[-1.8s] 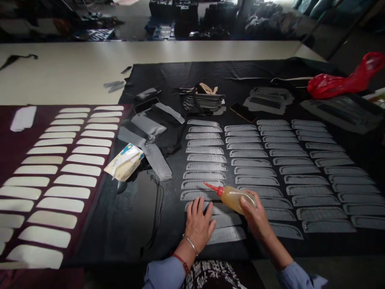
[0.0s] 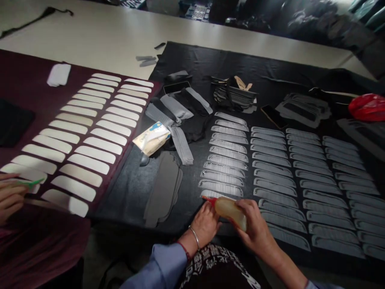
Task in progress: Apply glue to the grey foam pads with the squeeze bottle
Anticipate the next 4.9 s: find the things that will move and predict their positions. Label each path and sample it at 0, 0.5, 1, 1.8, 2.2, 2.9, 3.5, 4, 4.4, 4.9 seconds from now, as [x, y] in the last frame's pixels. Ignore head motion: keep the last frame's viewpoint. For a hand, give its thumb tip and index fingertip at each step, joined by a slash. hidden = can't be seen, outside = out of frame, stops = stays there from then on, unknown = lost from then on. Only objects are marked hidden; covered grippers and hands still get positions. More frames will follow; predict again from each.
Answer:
glue squeeze bottle with red nozzle: [229, 210] [229, 207] [231, 208] [253, 219] [266, 225] [283, 237] [292, 234] [292, 243] [265, 236] [235, 228]
left hand: [221, 224]/[222, 210] [222, 223]/[222, 208] [221, 223]/[222, 208] [226, 224]/[226, 206] [227, 224]/[229, 207] [227, 227]/[231, 211] [225, 227]/[231, 213] [224, 232]/[228, 223] [222, 234]/[226, 221] [220, 239]/[223, 223]
right hand: [236, 219]/[235, 205] [240, 218]/[235, 202] [240, 220]/[236, 203] [262, 231]/[260, 214] [273, 237]/[274, 221] [290, 252]/[292, 233] [298, 237]/[302, 233] [303, 246]/[305, 243] [270, 239]/[277, 231] [239, 234]/[241, 223]

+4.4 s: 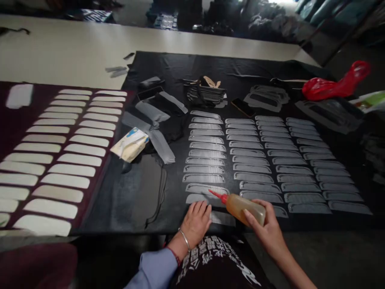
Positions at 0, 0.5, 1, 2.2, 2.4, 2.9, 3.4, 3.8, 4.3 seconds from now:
glue squeeze bottle with red nozzle: [243, 210] [215, 209] [214, 207] [230, 211] [239, 213] [258, 218] [266, 224] [251, 215] [233, 208]
left hand: [210, 220]/[212, 207] [210, 226]/[210, 210] [210, 223]/[210, 209] [214, 223]/[212, 208] [214, 223]/[212, 207] [215, 221]/[213, 207] [214, 221]/[213, 207] [216, 222]/[213, 207] [218, 223]/[213, 207]
right hand: [246, 211]/[252, 203] [220, 214]/[219, 203] [220, 211]/[217, 201] [236, 216]/[232, 204] [246, 220]/[242, 207] [263, 225]/[262, 213] [271, 231]/[271, 219] [257, 221]/[254, 209] [240, 214]/[235, 202]

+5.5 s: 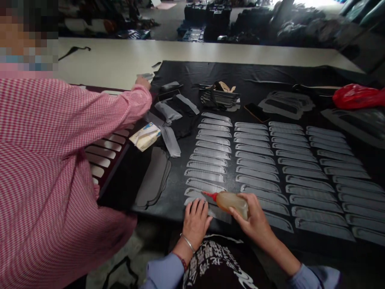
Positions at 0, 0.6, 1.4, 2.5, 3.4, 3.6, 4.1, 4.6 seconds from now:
glue squeeze bottle with red nozzle: [230, 203] [239, 207] [259, 218] [234, 211] [206, 206] [208, 206] [217, 210] [227, 216]
left hand: [211, 216]/[208, 204] [210, 217]/[208, 204] [208, 217]/[207, 205] [201, 223]/[203, 211] [202, 224]/[203, 212] [202, 223]/[204, 212] [202, 222]/[203, 212] [205, 222]/[207, 211]
right hand: [233, 207]/[236, 197] [243, 212]/[243, 201] [262, 221]/[269, 210] [237, 213]/[241, 203] [212, 211]/[208, 199] [216, 212]/[210, 199] [224, 217]/[219, 203] [234, 224]/[231, 209]

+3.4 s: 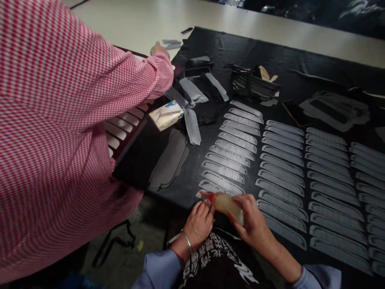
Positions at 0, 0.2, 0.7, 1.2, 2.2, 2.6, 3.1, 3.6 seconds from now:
glue squeeze bottle with red nozzle: [227, 206] [229, 207] [237, 213] [249, 223] [277, 246] [284, 256] [285, 256] [269, 240]
left hand: [212, 218]/[215, 207] [212, 218]/[216, 208] [213, 217]/[215, 207] [216, 218]/[219, 207] [228, 227]/[232, 216] [228, 228]/[237, 219] [228, 228]/[237, 219] [229, 229]/[232, 216]
right hand: [232, 213]/[231, 201] [235, 215]/[233, 201] [244, 222]/[243, 207] [254, 232]/[255, 218] [282, 257]/[284, 242] [288, 267]/[291, 253] [289, 266]/[293, 254] [271, 247]/[273, 234]

